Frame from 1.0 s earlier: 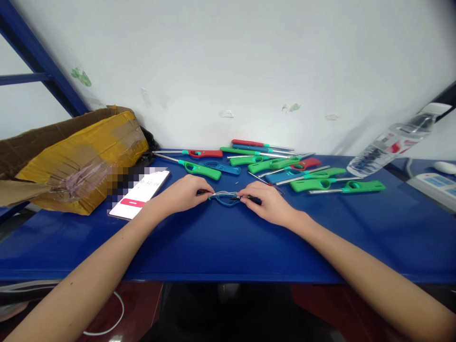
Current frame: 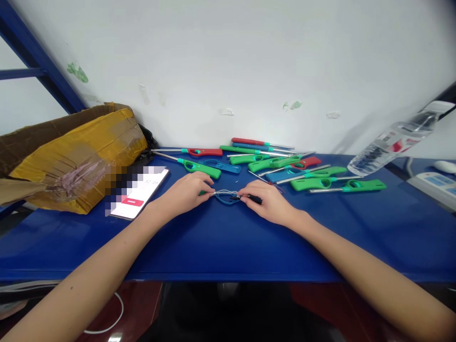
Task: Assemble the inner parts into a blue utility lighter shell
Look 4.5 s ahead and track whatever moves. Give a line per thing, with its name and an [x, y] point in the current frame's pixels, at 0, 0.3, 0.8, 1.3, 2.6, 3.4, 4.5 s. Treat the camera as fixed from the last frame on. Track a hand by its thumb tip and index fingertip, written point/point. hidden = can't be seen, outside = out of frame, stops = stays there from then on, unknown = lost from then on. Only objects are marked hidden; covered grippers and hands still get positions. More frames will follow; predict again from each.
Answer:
blue lighter shell half: [229, 199] [229, 199] [232, 199] [238, 198] [244, 199] [239, 200] [233, 199]
metal nozzle tube with teal collar: [212, 194] [168, 195] [171, 194] [182, 193] [182, 193] [179, 193] [178, 195]
left hand: [211, 193]/[214, 196] [213, 193]/[215, 197] [221, 200]/[228, 194] [234, 199]/[236, 199] [237, 197]/[240, 197] [232, 206]/[235, 197] [234, 207]/[242, 193]
right hand: [243, 198]/[236, 198] [243, 198]/[236, 197] [245, 199]/[238, 196] [252, 203]/[244, 197] [249, 204]/[243, 197] [249, 203]/[243, 197] [253, 200]/[239, 200]

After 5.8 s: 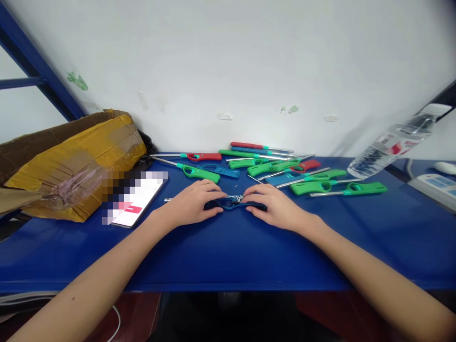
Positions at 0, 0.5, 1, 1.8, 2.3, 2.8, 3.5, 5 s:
metal nozzle tube with teal collar: [169, 199] [168, 200] [171, 200] [171, 200] [194, 200] [199, 201] [204, 199] [170, 202]
teal plastic trigger piece: hidden hidden hidden hidden hidden [268, 200] [264, 185] [221, 189]
left hand: [221, 210]/[229, 198] [219, 202]/[225, 197] [220, 200]/[227, 197] [220, 199]/[225, 198] [203, 178]/[206, 172] [212, 206]/[216, 199] [221, 197]/[224, 187] [226, 191]/[227, 187]
right hand: [248, 208]/[240, 204] [246, 208]/[237, 198] [244, 208]/[236, 198] [246, 207]/[239, 194] [248, 208]/[240, 201] [279, 178]/[272, 177] [262, 191]/[261, 183] [237, 198]/[230, 197]

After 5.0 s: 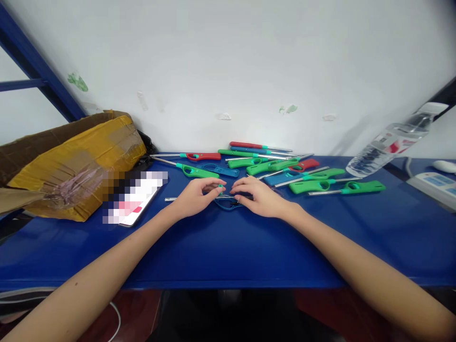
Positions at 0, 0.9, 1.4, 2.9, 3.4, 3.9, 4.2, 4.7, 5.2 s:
left hand: [225, 190]/[227, 187] [224, 189]/[222, 183] [225, 189]/[224, 187] [225, 195]/[223, 191] [225, 181]/[224, 180] [228, 175]/[227, 175] [234, 178]/[232, 180] [233, 182]/[230, 188] [232, 187]/[236, 192]
right hand: [236, 197]/[229, 196] [229, 197]/[226, 201] [228, 195]/[226, 197] [248, 194]/[241, 193] [243, 194]/[231, 188] [242, 195]/[233, 183] stops

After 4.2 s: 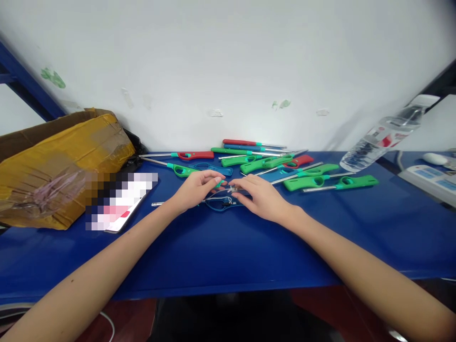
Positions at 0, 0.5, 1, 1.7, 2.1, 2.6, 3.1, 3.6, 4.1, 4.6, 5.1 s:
teal plastic trigger piece: [218, 186] [220, 190] stops
left hand: [226, 178]/[226, 180] [226, 182]/[223, 189] [225, 188]/[229, 192] [223, 187]/[230, 192] [223, 190]/[225, 196] [225, 194]/[228, 188] [222, 197]/[230, 191] [219, 194]/[232, 189] [219, 194]/[228, 198] [218, 195]/[228, 197] [219, 200]/[232, 192]

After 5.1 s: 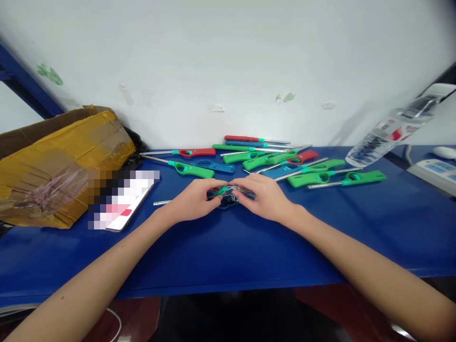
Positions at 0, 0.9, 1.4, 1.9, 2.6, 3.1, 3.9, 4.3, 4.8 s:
teal plastic trigger piece: [223, 190] [224, 195] [224, 194] [222, 192] [223, 198] stops
left hand: [222, 197]/[234, 189] [225, 201]/[233, 197] [220, 197]/[231, 198] [223, 197]/[230, 188] [223, 204]/[229, 199] [226, 205]/[231, 203] [225, 206]/[231, 201] [225, 205]/[230, 201] [226, 206]/[228, 204]
right hand: [235, 192]/[230, 186] [235, 194]/[229, 190] [235, 193]/[230, 189] [237, 195]/[230, 185] [239, 198]/[231, 191] [242, 198]/[235, 193] [244, 196]/[235, 195] stops

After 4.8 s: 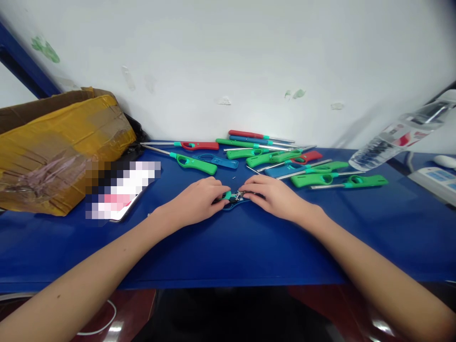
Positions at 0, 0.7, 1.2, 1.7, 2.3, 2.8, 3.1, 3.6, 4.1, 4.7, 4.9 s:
left hand: [228, 201]/[230, 200] [226, 203]/[228, 199] [226, 206]/[231, 198] [229, 219]/[228, 200] [229, 213]/[231, 198] [228, 213]/[231, 198] [228, 212]/[231, 196] [229, 202]/[235, 204] [231, 202]/[233, 205] [227, 199]/[231, 200] [225, 199]/[230, 201]

